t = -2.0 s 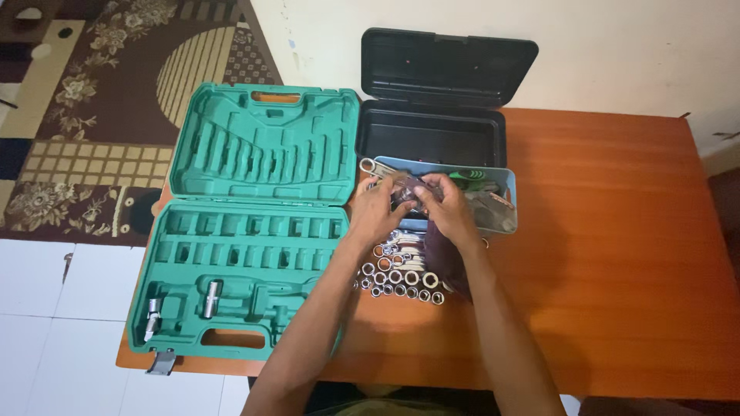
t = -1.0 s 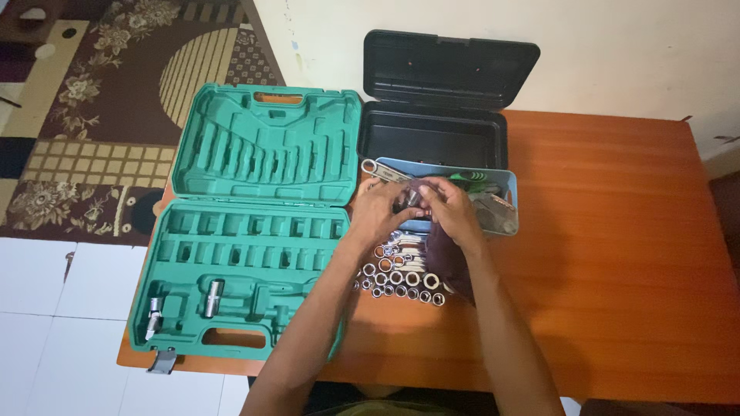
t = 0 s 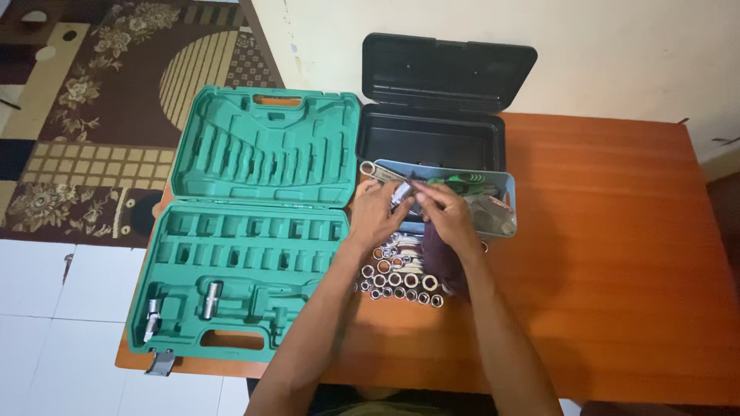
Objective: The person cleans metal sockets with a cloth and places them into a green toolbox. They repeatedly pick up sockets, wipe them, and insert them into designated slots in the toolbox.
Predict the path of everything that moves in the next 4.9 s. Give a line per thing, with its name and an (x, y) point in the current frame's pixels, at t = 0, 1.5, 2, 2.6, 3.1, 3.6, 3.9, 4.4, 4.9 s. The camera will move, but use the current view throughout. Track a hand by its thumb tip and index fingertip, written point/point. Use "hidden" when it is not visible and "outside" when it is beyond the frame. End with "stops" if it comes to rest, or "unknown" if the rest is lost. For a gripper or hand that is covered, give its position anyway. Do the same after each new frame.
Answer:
right hand: (419, 197)/(415, 182) (415, 214)/(415, 210) (430, 192)/(420, 189) (416, 203)/(418, 198) (418, 205)/(418, 201) (420, 202)/(422, 192) (425, 197)/(418, 192) (411, 206)/(416, 194) (425, 200)/(425, 188)

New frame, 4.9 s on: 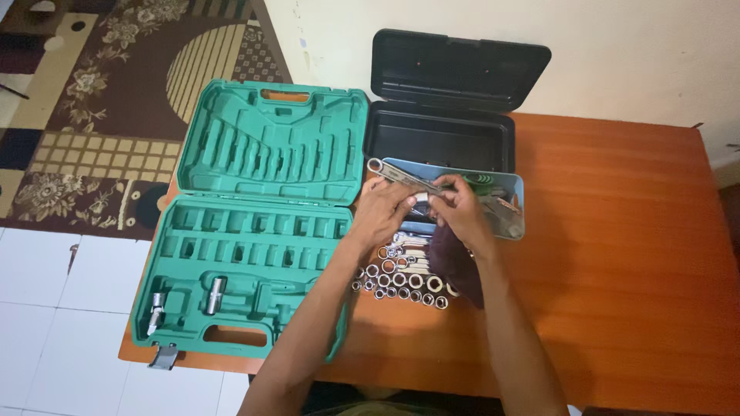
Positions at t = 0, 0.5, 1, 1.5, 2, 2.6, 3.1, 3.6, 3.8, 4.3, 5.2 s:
dark maroon cloth: (454, 260) (454, 260) (450, 259) (456, 260) (430, 269) (401, 282) (382, 293) (383, 297) (388, 296) (437, 339) (464, 305)
long chrome socket: (419, 200) (412, 200) (417, 195) (412, 198) (364, 229) (286, 283) (262, 289) (267, 292) (269, 290) (264, 294) (254, 301)
left hand: (414, 201)/(421, 190) (418, 208)/(415, 192) (409, 201)/(410, 199) (411, 224)/(411, 182) (366, 260)/(361, 206) (295, 307)/(290, 264) (272, 313)/(265, 284) (276, 306)/(273, 283) (276, 305)/(272, 282) (305, 295)/(301, 278) (439, 262)/(446, 232)
right hand: (432, 201)/(433, 189) (431, 194)/(424, 187) (415, 212)/(424, 200) (428, 196)/(424, 190) (384, 218)/(384, 209) (308, 271)/(311, 261) (282, 277)/(285, 267) (283, 277)/(288, 269) (285, 276)/(297, 265) (424, 284)/(429, 276) (454, 254)/(456, 247)

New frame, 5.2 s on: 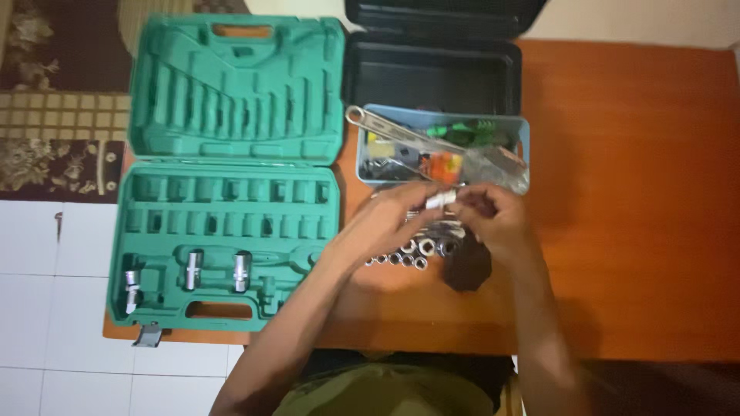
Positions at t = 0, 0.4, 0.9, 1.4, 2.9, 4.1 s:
dark maroon cloth: (466, 261) (452, 225) stops
short chrome socket: (441, 200) (424, 141) stops
left hand: (438, 218)/(445, 184) (420, 153)/(423, 130) (422, 159)/(422, 134) stops
right hand: (456, 208)/(458, 200) (436, 149)/(438, 126) (430, 155)/(437, 137) (440, 143)/(441, 142) (438, 141)/(433, 143) (440, 140)/(435, 140)

